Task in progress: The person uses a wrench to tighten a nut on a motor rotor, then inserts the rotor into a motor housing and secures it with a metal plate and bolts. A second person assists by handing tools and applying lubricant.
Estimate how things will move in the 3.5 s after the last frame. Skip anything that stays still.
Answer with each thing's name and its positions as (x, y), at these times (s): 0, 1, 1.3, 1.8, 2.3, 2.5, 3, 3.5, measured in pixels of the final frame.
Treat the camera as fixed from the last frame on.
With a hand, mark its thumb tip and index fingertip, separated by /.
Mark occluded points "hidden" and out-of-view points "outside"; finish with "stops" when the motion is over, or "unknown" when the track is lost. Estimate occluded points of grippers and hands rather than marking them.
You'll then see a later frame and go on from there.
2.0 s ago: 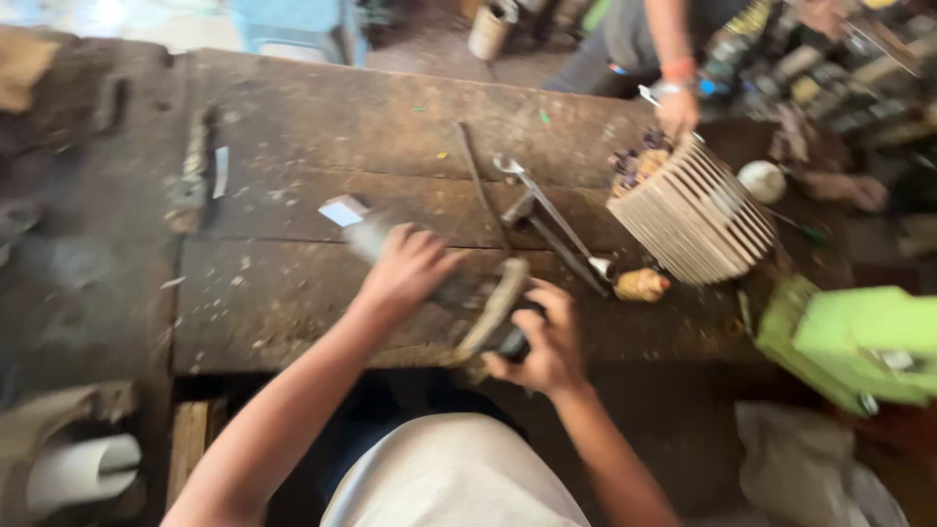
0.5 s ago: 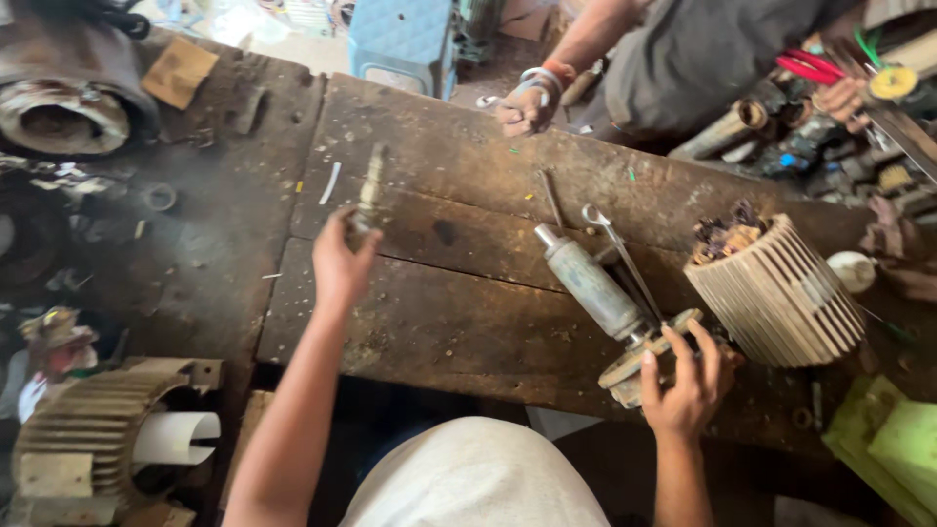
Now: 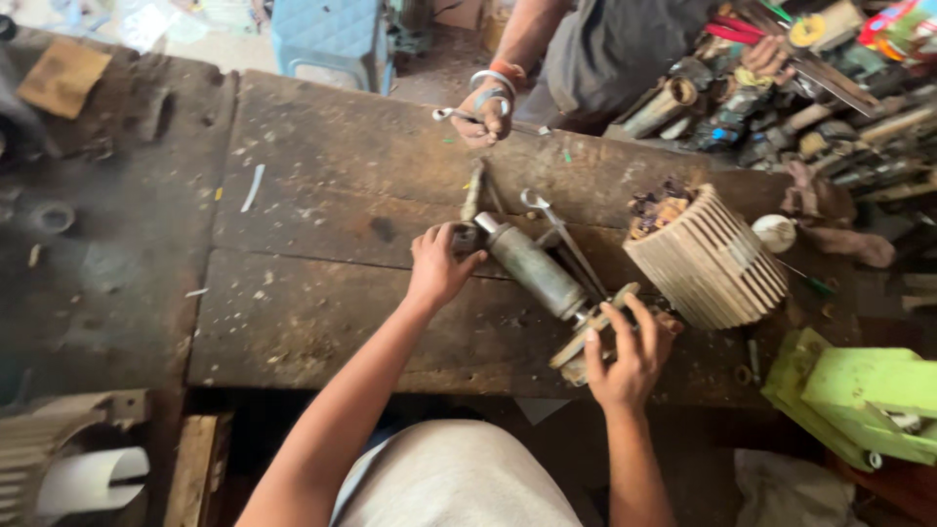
motor rotor with end plate and impeller: (564, 296) (611, 307) (604, 304) (588, 289) (538, 300) (522, 318) (534, 317) (533, 312)
worn paint brush: (470, 212) (462, 230) stops
left hand: (482, 255)/(460, 226) (399, 369)/(390, 352) (387, 378)/(377, 362) (348, 361)/(341, 347) (280, 298)/(273, 290) (192, 252)/(179, 239) (117, 174)/(102, 159) (95, 255)/(97, 251)
right hand: (592, 330)/(606, 306) (598, 335)/(612, 310) (593, 334)/(607, 309) (589, 322)/(606, 304) (589, 323)/(596, 314) (592, 348)/(594, 344) (612, 354)/(611, 350) (609, 343)/(611, 341)

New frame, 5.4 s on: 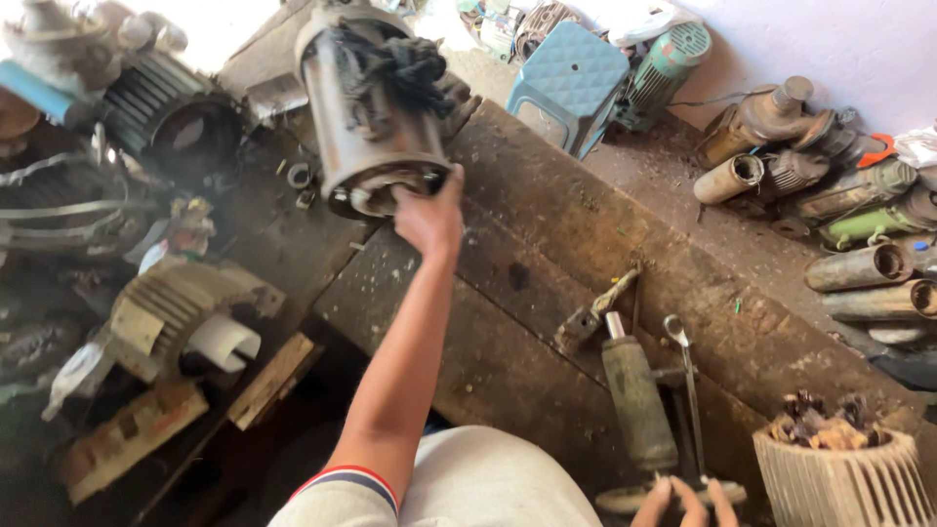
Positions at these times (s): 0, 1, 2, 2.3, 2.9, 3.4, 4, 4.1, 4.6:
motor rotor with end plate and impeller: (649, 439) (620, 442) (601, 437) stops
grey motor housing with rope tied on: (373, 110) (357, 154) (340, 144) (352, 141) (353, 139) (353, 137) (355, 138) (354, 136) (357, 144)
left hand: (457, 171)/(409, 187) (352, 284)/(354, 259) (358, 256)/(355, 235) (352, 260)/(368, 243) (351, 258)/(379, 240) (358, 255)/(377, 238) (358, 255)/(369, 241) (356, 254)/(373, 237) (350, 261)/(366, 246)
right hand: (665, 483)/(674, 493) (617, 473)/(637, 465) (450, 209)/(465, 220) (470, 211)/(466, 225) (467, 214)/(462, 225) (466, 216)/(459, 228) (457, 225)/(469, 219) stops

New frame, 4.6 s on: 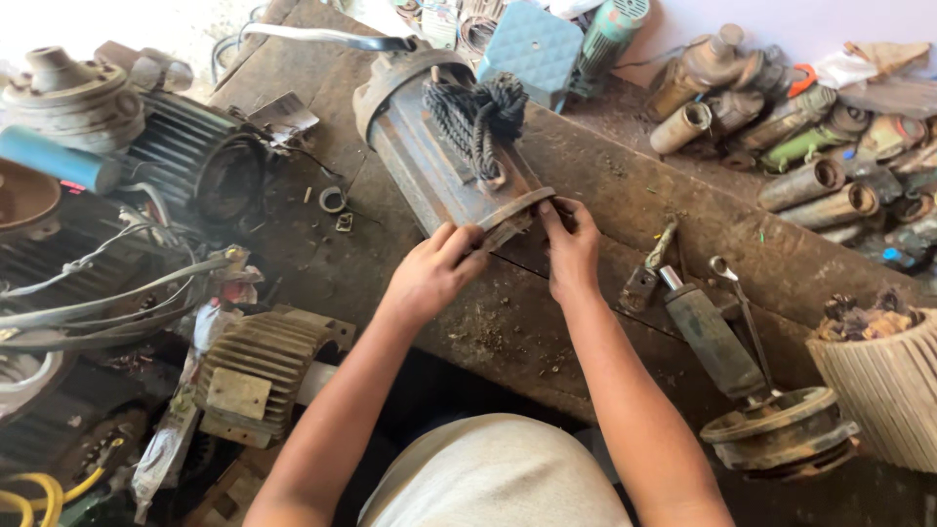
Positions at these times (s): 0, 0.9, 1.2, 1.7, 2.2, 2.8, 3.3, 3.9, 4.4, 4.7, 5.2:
left hand: (467, 270)/(484, 251) (462, 252)/(475, 261) (473, 254)/(480, 259) (454, 295)/(480, 300) (367, 266)/(360, 257) (418, 268)/(405, 262) (454, 274)/(470, 272) (457, 274)/(458, 271) stops
right hand: (546, 204)/(549, 202) (549, 211)/(558, 210) (580, 234)/(575, 235) (472, 318)/(465, 311) (539, 236)/(525, 249) (532, 230)/(523, 235) (525, 235)/(523, 236) (529, 234)/(530, 235) (525, 233)/(526, 232) (532, 229)/(521, 238) (538, 226)/(527, 236)

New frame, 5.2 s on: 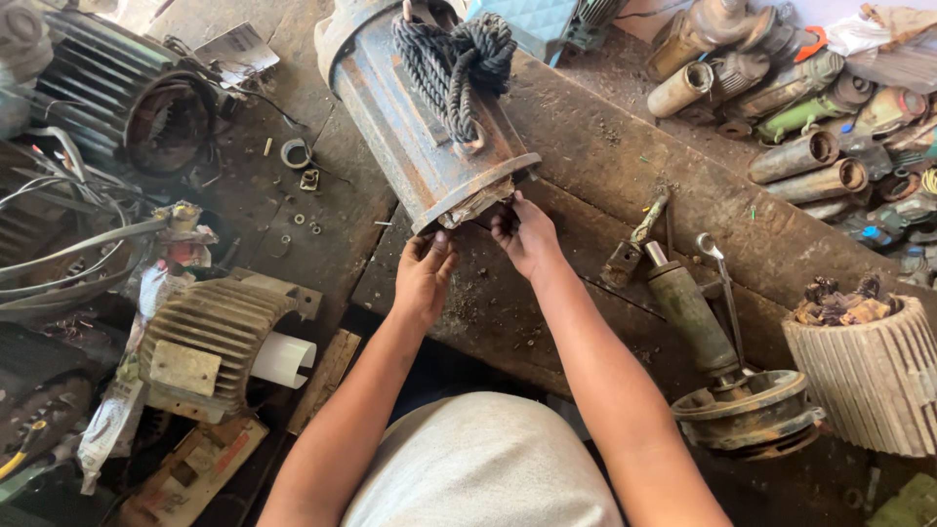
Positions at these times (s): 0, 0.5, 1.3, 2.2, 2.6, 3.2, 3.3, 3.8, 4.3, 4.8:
small orange squeeze bottle with red tip: hidden hidden hidden hidden hidden hidden hidden hidden (763, 387) (873, 441)
left hand: (436, 236)/(435, 233) (433, 239)/(434, 237) (440, 250)/(446, 258) (423, 265)/(429, 273) (413, 264)/(420, 271) (332, 261)/(335, 260) (327, 250)/(328, 249) (308, 261)/(290, 243) (474, 359)/(460, 350) (562, 402)/(547, 389)
right hand: (522, 192)/(510, 202) (507, 200)/(510, 201) (495, 221)/(495, 223) (442, 239)/(447, 243) (465, 251)/(471, 255) (366, 260)/(363, 255) (350, 250)/(347, 244) (406, 333)/(400, 314) (781, 415)/(802, 409) (831, 427)/(895, 434)

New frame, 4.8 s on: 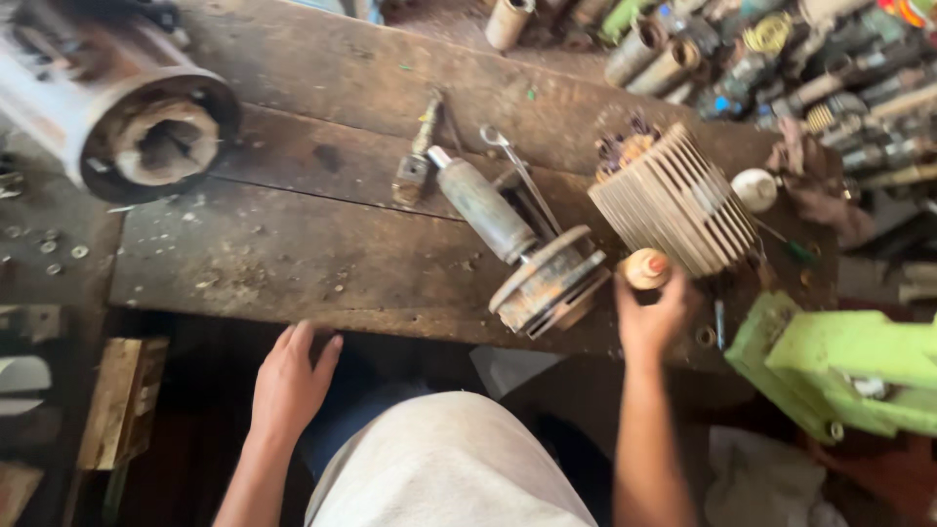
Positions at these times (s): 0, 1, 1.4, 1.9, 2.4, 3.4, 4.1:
motor rotor with end plate and impeller: (512, 242) (512, 242) (512, 242) (512, 242) (512, 242) (423, 261) (424, 257)
small orange squeeze bottle with red tip: (646, 271) (463, 151) (488, 145) (612, 299) (593, 293) (609, 298) (609, 298)
left hand: (339, 339)/(326, 333) (202, 422)/(192, 420) (243, 379)/(235, 374) (391, 277)/(385, 284) (436, 205)/(431, 218) (357, 285)/(374, 288) (359, 292)/(390, 295)
right hand: (614, 273)/(658, 257) (469, 146)/(460, 132) (493, 167)/(488, 129) (589, 310)/(625, 290) (611, 293)/(623, 277) (506, 286)/(475, 284) (518, 226)/(469, 206)

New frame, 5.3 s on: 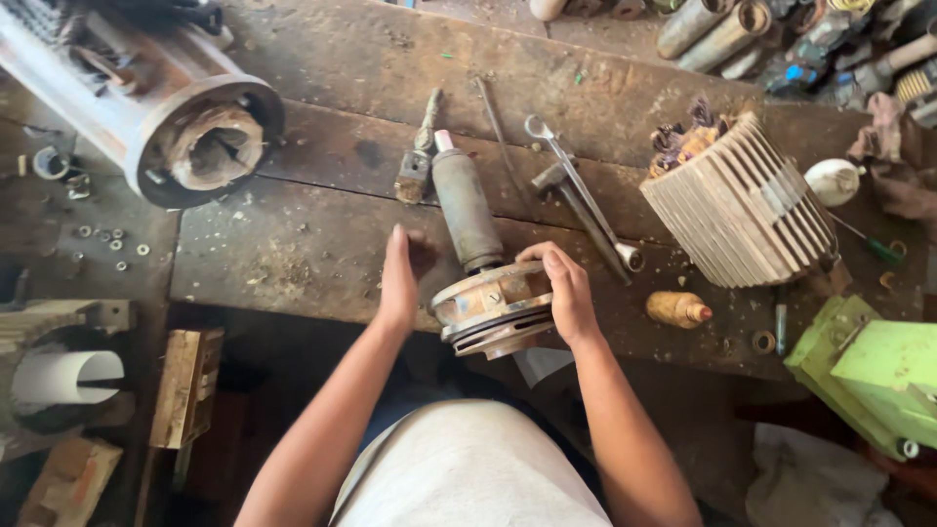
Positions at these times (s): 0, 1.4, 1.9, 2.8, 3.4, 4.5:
motor rotor with end plate and impeller: (479, 252) (311, 275) (228, 212) (242, 212) (269, 204) (219, 177)
left hand: (399, 231)/(427, 241) (322, 248)/(360, 238) (256, 194)/(297, 188) (236, 261)/(309, 245) (194, 245)/(273, 236) (175, 216)/(242, 195)
right hand: (549, 254)/(524, 261) (391, 268)/(418, 280) (319, 210)/(348, 224) (312, 177)/(336, 207) (314, 87)/(330, 44) (310, 121)/(314, 102)

